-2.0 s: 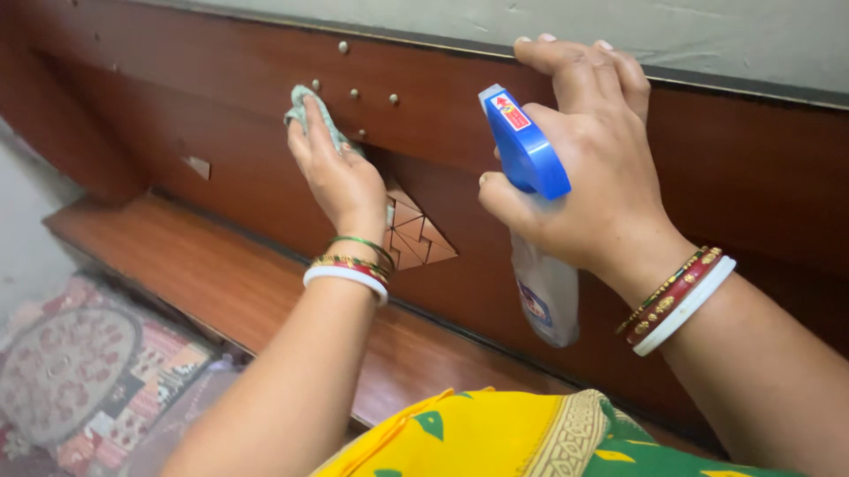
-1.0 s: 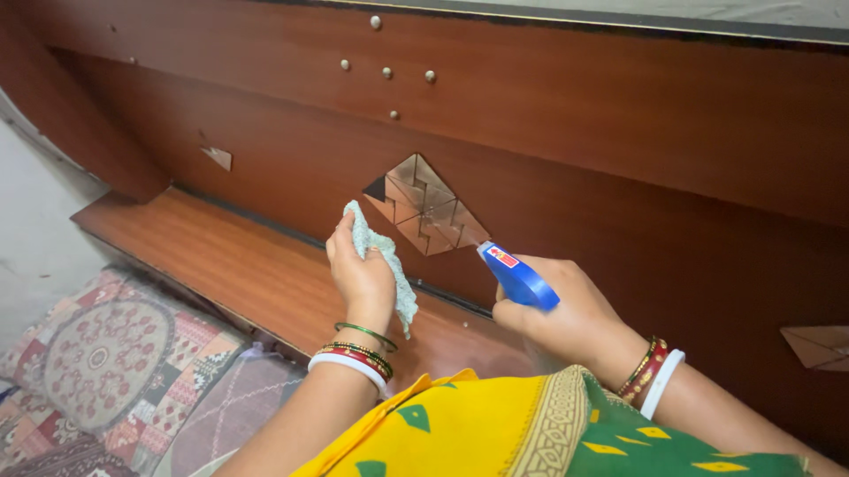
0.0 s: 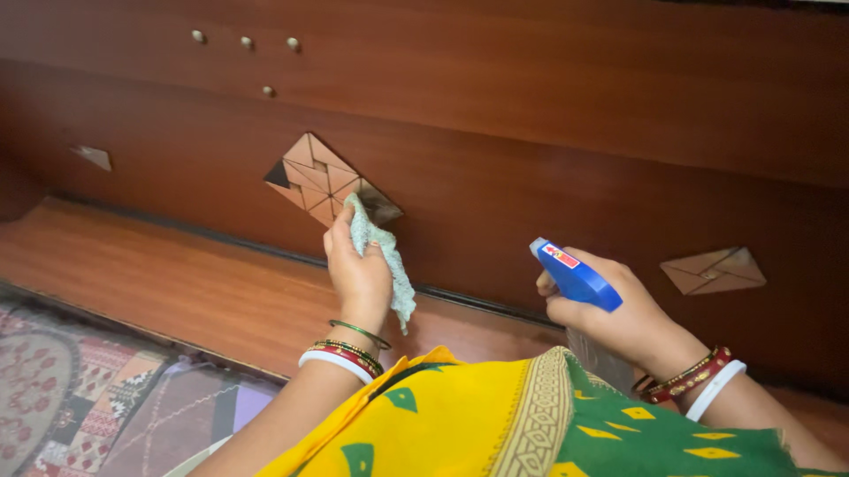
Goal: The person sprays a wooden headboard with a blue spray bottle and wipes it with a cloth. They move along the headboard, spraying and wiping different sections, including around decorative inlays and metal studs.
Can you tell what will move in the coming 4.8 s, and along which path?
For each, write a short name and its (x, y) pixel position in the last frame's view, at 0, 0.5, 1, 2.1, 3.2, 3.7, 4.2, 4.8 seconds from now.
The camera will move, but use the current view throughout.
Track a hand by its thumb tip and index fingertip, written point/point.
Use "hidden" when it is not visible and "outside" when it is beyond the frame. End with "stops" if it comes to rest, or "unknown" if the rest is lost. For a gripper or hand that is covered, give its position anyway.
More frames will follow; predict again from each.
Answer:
clear spray bottle with blue trigger head: (582, 289) (557, 301) (538, 265) (531, 253) stops
pale green cloth: (382, 248) (365, 251) (404, 186) (339, 177) (326, 179) (373, 204) (353, 171) (324, 213)
left hand: (372, 245)/(350, 205) (354, 247)/(324, 210) (426, 210)/(383, 158) (353, 199)/(314, 159) (329, 189)/(287, 158) (375, 208)/(344, 184) (351, 176)/(329, 152) (284, 189)/(272, 189)
right hand: (553, 309)/(547, 292) (535, 323)/(526, 309) (503, 274)/(502, 230) (502, 259)/(504, 239) stops

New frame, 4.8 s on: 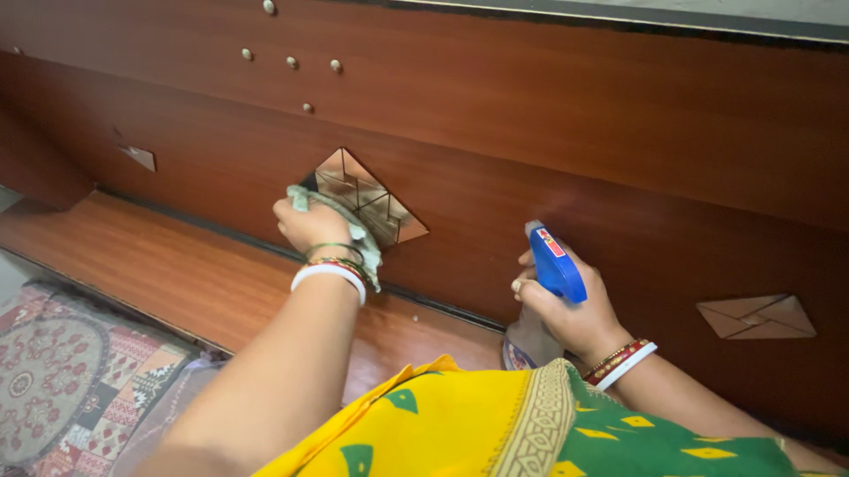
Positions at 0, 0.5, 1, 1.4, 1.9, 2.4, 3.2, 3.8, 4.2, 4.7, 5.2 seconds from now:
clear spray bottle with blue trigger head: (550, 280) (550, 278) (551, 281) (553, 280) (552, 284) (551, 281) (563, 287) (596, 304) (585, 317) (671, 349) (687, 338)
pale green cloth: (348, 227) (444, 273) (430, 280) (423, 232) (399, 217) (362, 210) (399, 200) (418, 187) (418, 181) (484, 247) (533, 214)
left hand: (311, 201)/(299, 200) (411, 227)/(403, 220) (403, 252)/(393, 242) (422, 227)/(381, 205) (406, 224)/(371, 192) (398, 227)/(358, 176) (426, 232)/(397, 177) (437, 227)/(428, 159) (442, 227)/(450, 167) (477, 275)/(507, 237) (591, 250)/(572, 192)
right hand: (522, 284)/(524, 264) (522, 283)/(524, 261) (522, 288)/(525, 266) (520, 286)/(523, 263) (522, 290)/(524, 263) (522, 287)/(522, 264) (530, 291)/(537, 257) (560, 296)/(576, 274) (554, 304)/(580, 284) (632, 336)/(656, 315) (645, 330)/(662, 308)

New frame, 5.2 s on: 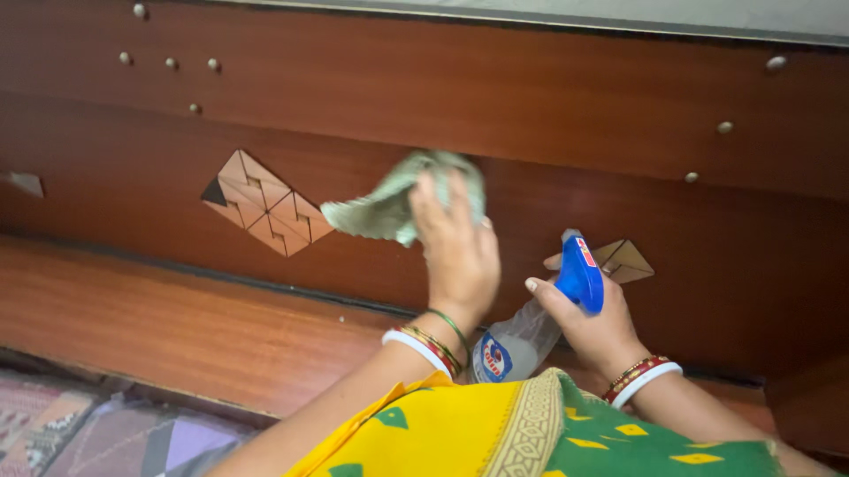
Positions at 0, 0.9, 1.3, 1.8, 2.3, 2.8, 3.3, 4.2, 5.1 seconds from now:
clear spray bottle with blue trigger head: (566, 290) (589, 306) (596, 307) (601, 312) (602, 313) (580, 305) (586, 302) (571, 295) (548, 303)
pale green cloth: (418, 193) (510, 212) (470, 218) (569, 207) (444, 233) (490, 241) (430, 256) (420, 301) (368, 279)
left hand: (474, 221)/(447, 169) (499, 250)/(537, 201) (462, 259)/(483, 206) (564, 245)/(609, 189) (435, 272)/(445, 221) (489, 267)/(491, 225) (421, 278)/(417, 246) (402, 293)/(389, 273) (340, 264)/(321, 250)
right hand: (532, 288)/(546, 269) (556, 295)/(572, 280) (562, 300)/(577, 283) (567, 306)/(584, 287) (568, 306)/(585, 289) (548, 299)/(564, 279) (555, 298)/(570, 278) (538, 293)/(552, 274) (516, 301)/(531, 278)

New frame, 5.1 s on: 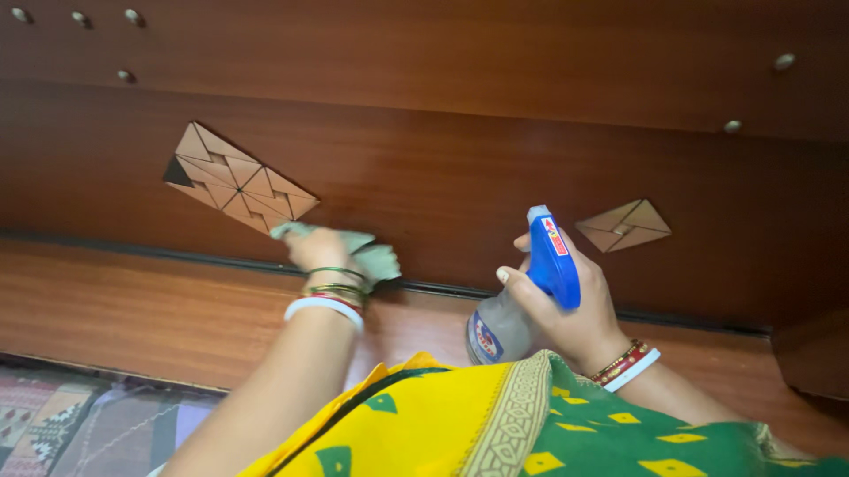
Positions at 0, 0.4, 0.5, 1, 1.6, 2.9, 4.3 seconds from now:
clear spray bottle with blue trigger head: (540, 276) (540, 275) (538, 278) (574, 294) (573, 297) (580, 289) (568, 277)
pale green cloth: (352, 250) (333, 284) (368, 290) (505, 264) (475, 303) (521, 181) (432, 258)
left hand: (320, 237)/(298, 224) (308, 269)/(294, 257) (346, 281)/(335, 270) (497, 252)/(492, 246) (462, 288)/(432, 280) (508, 166)/(456, 144) (423, 248)/(384, 229)
right hand: (506, 275)/(521, 249) (506, 275)/(523, 253) (504, 279)/(521, 257) (535, 296)/(548, 273) (537, 296)/(549, 274) (545, 289)/(559, 272) (532, 279)/(543, 252)

